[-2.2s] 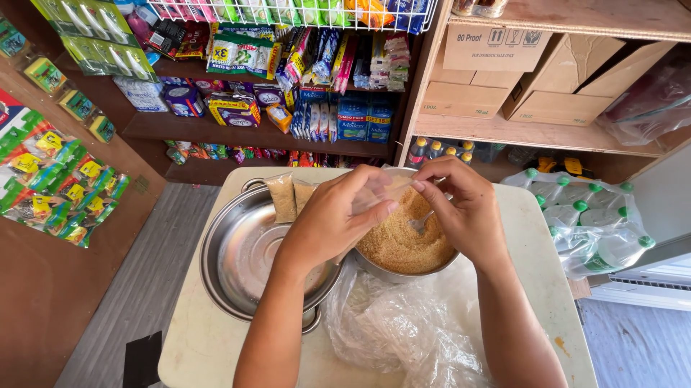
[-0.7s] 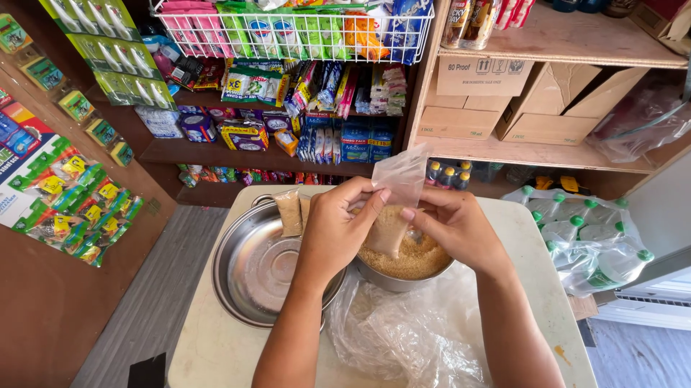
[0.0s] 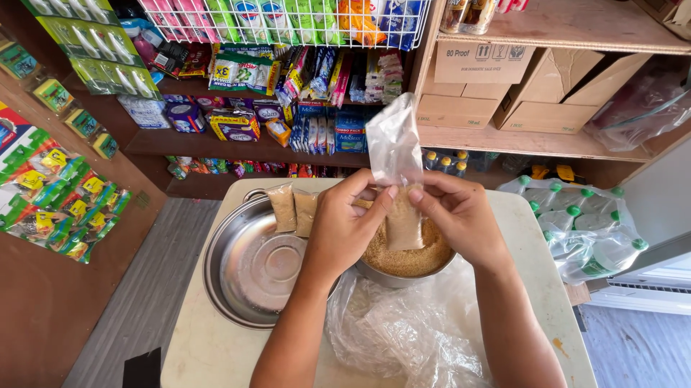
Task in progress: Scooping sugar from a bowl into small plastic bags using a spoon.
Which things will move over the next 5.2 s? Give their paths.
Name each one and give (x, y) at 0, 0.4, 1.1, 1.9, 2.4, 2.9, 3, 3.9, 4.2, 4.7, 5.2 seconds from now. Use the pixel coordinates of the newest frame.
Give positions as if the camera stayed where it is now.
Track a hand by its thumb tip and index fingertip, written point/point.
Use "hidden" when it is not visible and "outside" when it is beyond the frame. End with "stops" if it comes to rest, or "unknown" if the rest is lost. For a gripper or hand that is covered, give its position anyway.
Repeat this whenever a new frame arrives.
small clear plastic sugar bag: (402, 207) (400, 201) (408, 209) (407, 215) (412, 213) (412, 213) (413, 219) (372, 194) (358, 184) (349, 179) (307, 198)
left hand: (396, 190)/(396, 188) (393, 188)/(394, 188) (409, 201)/(405, 176) (400, 195)/(404, 184) (426, 226)/(422, 185) (422, 224)/(421, 190) (413, 218)/(413, 186) (351, 186)/(360, 156) (346, 185)/(336, 145) (359, 183)/(328, 142) (306, 190)/(292, 166)
right hand: (415, 196)/(406, 178) (426, 188)/(417, 181) (427, 190)/(423, 178) (426, 195)/(421, 181) (433, 200)/(429, 174) (427, 200)/(423, 165) (420, 200)/(417, 174) (404, 221)/(385, 191) (376, 222)/(376, 182) (376, 204)/(381, 179) (345, 218)/(339, 195)

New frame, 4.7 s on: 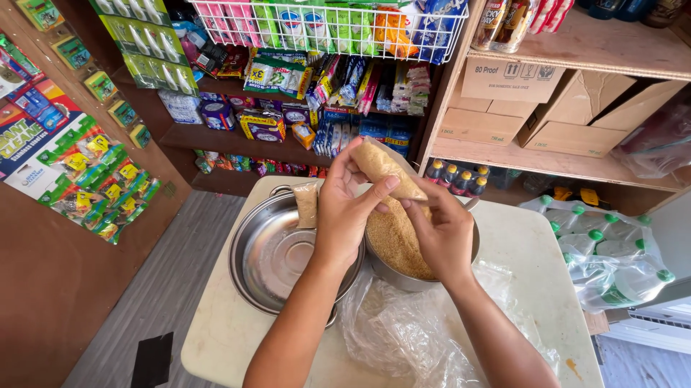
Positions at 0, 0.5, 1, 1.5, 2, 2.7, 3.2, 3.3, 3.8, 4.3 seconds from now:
small clear plastic sugar bag: (387, 172) (348, 186) (311, 198) (294, 200) (286, 206) (280, 208) (281, 208) (290, 210) stops
left hand: (391, 181)/(364, 140) (342, 182)/(329, 160) (319, 196)/(306, 170) (298, 200)/(290, 174) (292, 203)/(290, 185) (285, 206)/(276, 189) (293, 199)/(274, 176) (301, 170)/(283, 152) (444, 84)/(433, 87) (571, 278)/(563, 261)
right hand: (404, 203)/(411, 180) (373, 214)/(368, 193) (323, 229)/(325, 186) (306, 225)/(298, 217) (295, 260)/(301, 215) (296, 277)/(291, 263) (302, 271)/(294, 264) (306, 255)/(290, 260) (318, 261)/(295, 289) (367, 305)/(350, 331)

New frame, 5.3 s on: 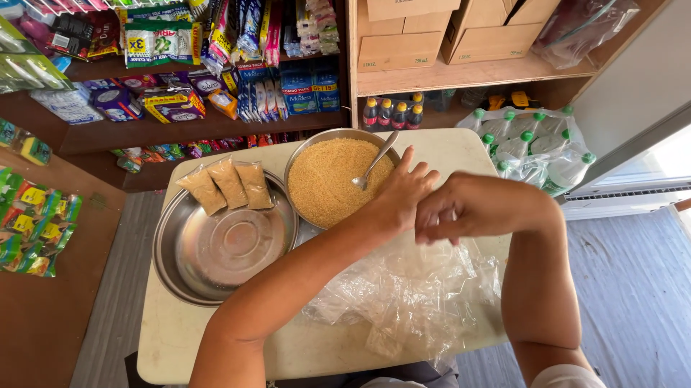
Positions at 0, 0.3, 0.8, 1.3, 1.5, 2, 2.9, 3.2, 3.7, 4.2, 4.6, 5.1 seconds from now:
small clear plastic sugar bag: (432, 250) (428, 218) (328, 178) (298, 165) (318, 175) (323, 172) (319, 176) (317, 180) (313, 178) (310, 181) (311, 182) (316, 172)
left hand: (420, 217)/(425, 201) (404, 210)/(402, 204) (248, 160)/(233, 164) (239, 169)/(201, 145) (300, 201)/(272, 160) (303, 180)/(298, 179) (301, 198)/(293, 188) (292, 201)/(283, 190) (321, 210)/(300, 171) (313, 198)/(305, 177) (317, 204)/(303, 185) (309, 201)/(295, 189)
right hand: (427, 238)/(423, 239) (420, 197)/(426, 175) (389, 207)/(387, 202) (379, 163)/(376, 161) (356, 172)/(346, 157) (358, 163)/(350, 138) (353, 167)/(354, 157) (352, 173)/(350, 161) (339, 180)/(336, 173) (342, 180)/(338, 175) (349, 177)/(348, 171) (366, 157)/(366, 151)

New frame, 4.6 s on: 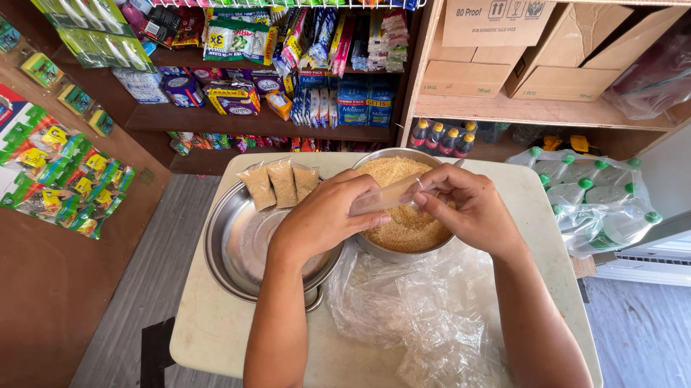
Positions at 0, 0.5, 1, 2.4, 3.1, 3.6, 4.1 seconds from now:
small clear plastic sugar bag: (383, 196) (390, 188) (396, 196) (386, 183) stops
metal spoon: (457, 165) (457, 165) (457, 165) (443, 179) (445, 192) (456, 171) (471, 158)
left hand: (388, 220)/(374, 197) (381, 216)/(365, 201) (402, 226)/(383, 199) (390, 205)/(368, 184) (384, 204)/(366, 181) stops
right hand: (421, 198)/(421, 191) (445, 181)/(445, 175) (421, 210)/(421, 198) (461, 163)/(453, 164) (454, 170)/(446, 180) (490, 139)/(477, 150) (516, 133)/(501, 139)

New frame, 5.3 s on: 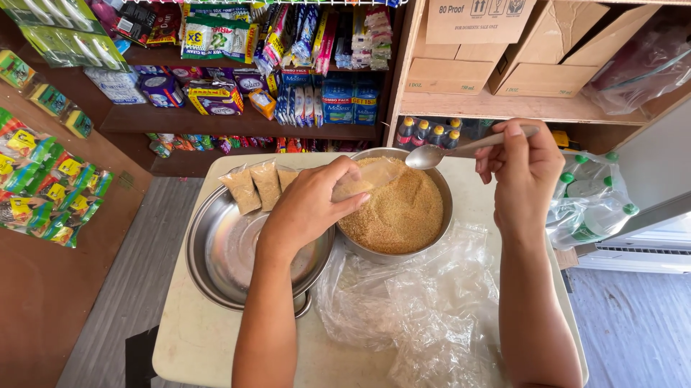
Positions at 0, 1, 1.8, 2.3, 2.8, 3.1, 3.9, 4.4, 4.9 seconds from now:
metal spoon: (466, 148) (432, 177) (444, 159) (403, 181) (468, 150) (424, 172) (426, 172) (455, 152) (439, 158)
right hand: (516, 124)/(499, 129) (456, 147)/(448, 158) (485, 135)/(473, 142) (434, 179)/(424, 178) (518, 126)/(502, 133) (444, 148)/(438, 156) (454, 143)/(444, 153) (501, 126)/(487, 135) (482, 134)/(467, 139)

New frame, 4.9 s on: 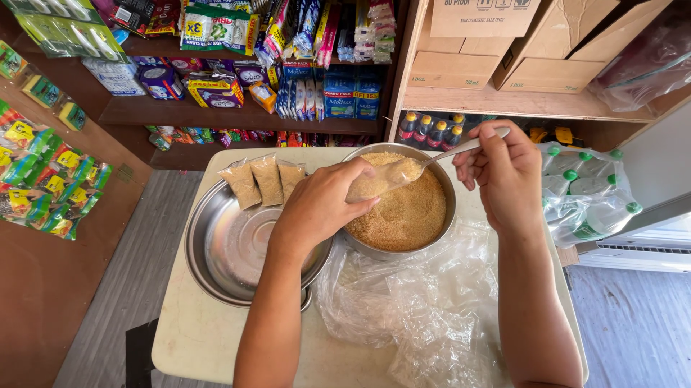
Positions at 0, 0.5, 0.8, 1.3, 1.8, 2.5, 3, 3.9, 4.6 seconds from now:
small clear plastic sugar bag: (375, 182) (376, 180) (372, 174) (363, 175) (368, 177) (374, 184) (378, 185) (363, 173) (357, 177)
metal spoon: (445, 154) (423, 167) (467, 148) (451, 165) (441, 175) (464, 149) (445, 156) (460, 146) (418, 181)
left hand: (377, 201)/(367, 172) (381, 199)/(371, 168) (379, 194)/(367, 168) (374, 192)/(357, 168) (377, 196)/(362, 170) (379, 203)/(368, 175) (382, 202)/(370, 171) (370, 190)/(357, 167) (370, 189)/(354, 166)
right hand: (489, 130)/(474, 135) (462, 162)/(450, 161) (527, 132)/(509, 133) (464, 147)/(461, 151) (453, 149)/(447, 165) (513, 122)/(498, 132) (485, 131)/(469, 139) (516, 125)/(497, 134) (434, 160)/(427, 172)

